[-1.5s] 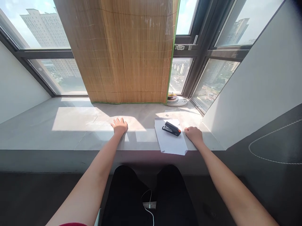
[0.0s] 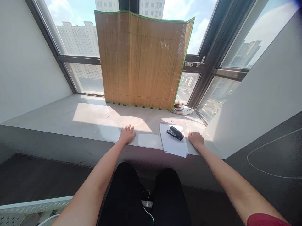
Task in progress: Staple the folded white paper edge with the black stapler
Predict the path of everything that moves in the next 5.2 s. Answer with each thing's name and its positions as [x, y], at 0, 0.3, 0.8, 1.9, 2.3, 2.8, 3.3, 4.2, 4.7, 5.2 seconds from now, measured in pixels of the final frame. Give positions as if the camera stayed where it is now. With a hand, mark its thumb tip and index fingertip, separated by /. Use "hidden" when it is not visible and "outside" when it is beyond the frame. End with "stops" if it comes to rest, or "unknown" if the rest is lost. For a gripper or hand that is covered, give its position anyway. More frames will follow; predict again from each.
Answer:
black stapler: [175, 133] [175, 133] [160, 130] [137, 128] [137, 128] [137, 128] [137, 128] [137, 128] [137, 128] [157, 129]
folded white paper: [174, 140] [174, 140] [158, 137] [136, 135] [136, 135] [136, 135] [136, 135] [136, 135] [149, 137] [157, 137]
left hand: [135, 132]/[133, 127] [135, 132]/[134, 127] [133, 129]/[129, 124] [129, 130]/[128, 124] [130, 131]/[129, 126] [132, 131]/[129, 126] [133, 131]/[130, 126] [133, 131]/[130, 126] [146, 133]/[142, 127] [152, 133]/[149, 127]
right hand: [191, 133]/[190, 137] [176, 127]/[174, 124] [155, 123]/[154, 120] [186, 129]/[187, 133] [189, 133]/[191, 139] [188, 136]/[188, 137] [179, 128]/[182, 129] [181, 133]/[178, 134] unknown

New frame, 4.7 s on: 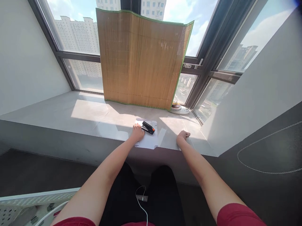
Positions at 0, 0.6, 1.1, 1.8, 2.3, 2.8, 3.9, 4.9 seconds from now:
black stapler: [148, 128] [154, 127] [160, 132] [161, 133] [163, 131] [152, 136] [157, 132] [155, 133]
folded white paper: [147, 134] [154, 135] stops
left hand: [144, 131]/[140, 125] [149, 131]/[147, 125] [146, 131]/[146, 126] [142, 131]/[146, 128] [143, 130]/[147, 127] [141, 126]/[146, 124] [145, 124]/[152, 126] [129, 125]/[125, 122]

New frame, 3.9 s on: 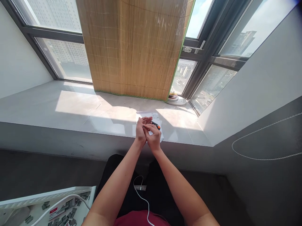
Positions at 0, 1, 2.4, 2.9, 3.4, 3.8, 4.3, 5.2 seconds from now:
left hand: [140, 117]/[148, 119] [123, 118]/[119, 115] [129, 111]/[131, 110] [132, 115]/[134, 114] [140, 120]/[141, 118] [142, 122]/[144, 121] [143, 123]/[144, 121] [149, 122]/[151, 116]
right hand: [145, 127]/[142, 125] [174, 111]/[173, 112] [166, 122]/[165, 124] [164, 120]/[164, 125] [156, 122]/[157, 124] [152, 127]/[152, 126] [152, 127]/[152, 125] [155, 124]/[158, 124]

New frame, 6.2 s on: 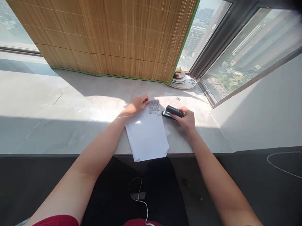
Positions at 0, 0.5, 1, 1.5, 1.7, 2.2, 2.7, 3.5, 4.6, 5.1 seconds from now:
black stapler: [173, 113] [173, 115] [170, 113] [169, 114] [168, 113] [168, 114] [167, 115] [172, 109] [149, 116] [149, 115]
folded white paper: [147, 131] [149, 134] [150, 136] [151, 135] [151, 136] [151, 135] [151, 135] [151, 134] [175, 127] [175, 127]
left hand: [147, 102]/[147, 104] [154, 107]/[155, 105] [163, 125]/[169, 112] [163, 121]/[167, 111] [164, 121]/[167, 112] [164, 120]/[166, 115] [164, 120]/[166, 115] [160, 120]/[166, 106] [112, 79]/[114, 92] [112, 78]/[114, 91]
right hand: [170, 115]/[173, 114] [170, 117]/[168, 110] [169, 113]/[163, 108] [168, 113]/[161, 109] [167, 113]/[161, 109] [167, 114]/[159, 110] [166, 116]/[157, 113] [169, 111]/[170, 106] [172, 111]/[171, 121] [150, 119]/[152, 110]

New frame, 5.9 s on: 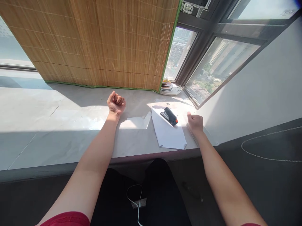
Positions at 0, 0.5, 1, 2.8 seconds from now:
left hand: [115, 90]/[113, 102] [119, 93]/[119, 91] [132, 108]/[135, 106] [64, 129]/[52, 126]

